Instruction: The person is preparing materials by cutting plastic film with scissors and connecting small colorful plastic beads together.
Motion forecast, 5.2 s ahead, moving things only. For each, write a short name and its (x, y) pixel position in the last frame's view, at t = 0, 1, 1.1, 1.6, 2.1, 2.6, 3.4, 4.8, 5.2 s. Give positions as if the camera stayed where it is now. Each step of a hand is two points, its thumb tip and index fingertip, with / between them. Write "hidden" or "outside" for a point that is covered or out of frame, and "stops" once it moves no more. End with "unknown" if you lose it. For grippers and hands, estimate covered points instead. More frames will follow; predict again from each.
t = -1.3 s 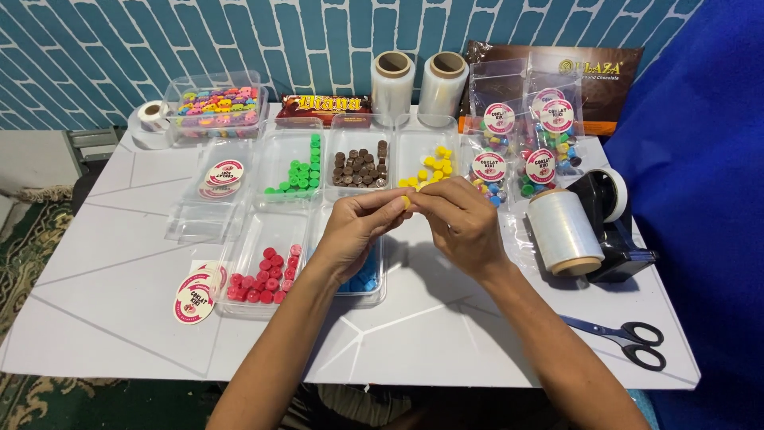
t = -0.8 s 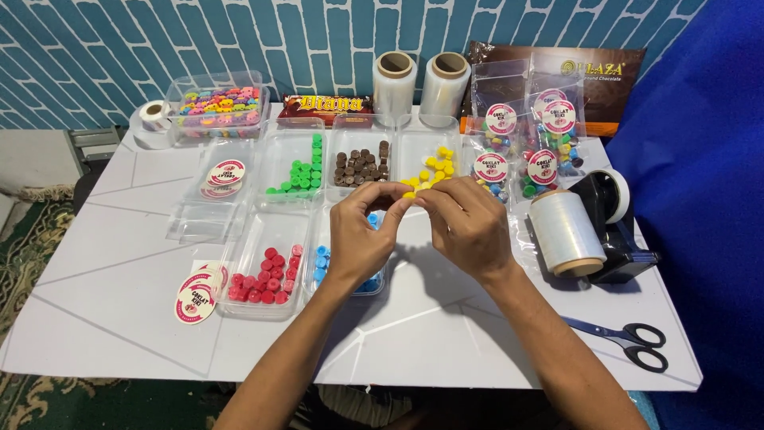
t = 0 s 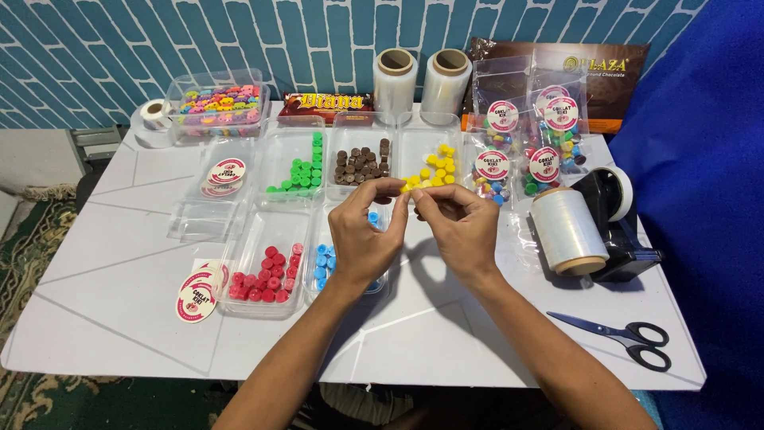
small yellow bead: (406, 190) (409, 189) (408, 189) (411, 190) (413, 188) (416, 191) (408, 197) hidden (420, 207)
left hand: (404, 193)/(403, 183) (407, 195)/(406, 179) (407, 196)/(407, 177) (408, 193)/(406, 184) (405, 188)/(408, 180) (416, 190)/(415, 178) (434, 208)/(426, 172) (425, 217)/(420, 185) (417, 208)/(416, 181)
right hand: (414, 192)/(416, 193) (413, 195)/(415, 194) (412, 194)/(413, 194) (408, 200)/(413, 202) (415, 194)/(419, 181) (421, 193)/(422, 201) (413, 214)/(408, 190) (412, 220)/(397, 187) (412, 216)/(408, 174)

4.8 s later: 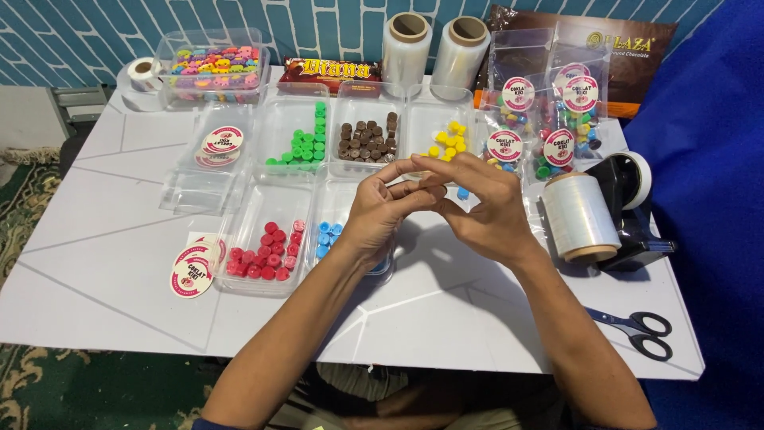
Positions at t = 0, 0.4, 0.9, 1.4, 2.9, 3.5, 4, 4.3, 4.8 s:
small yellow bead: hidden (435, 187) (435, 184) (433, 183) (431, 181) (429, 187) (429, 177) (426, 171) (430, 179)
left hand: (440, 197)/(434, 163) (432, 187)/(430, 158) (428, 181)/(425, 158) (428, 179)/(423, 156) (435, 186)/(419, 141) (426, 176)/(428, 166) (425, 178)/(417, 151) (426, 176)/(414, 149) (437, 186)/(427, 166)
right hand: (426, 199)/(415, 164) (427, 195)/(428, 150) (440, 187)/(444, 117) (429, 192)/(434, 133) (436, 186)/(435, 139) (439, 186)/(430, 148) (437, 179)/(431, 142) (429, 180)/(431, 147) (434, 187)/(433, 144)

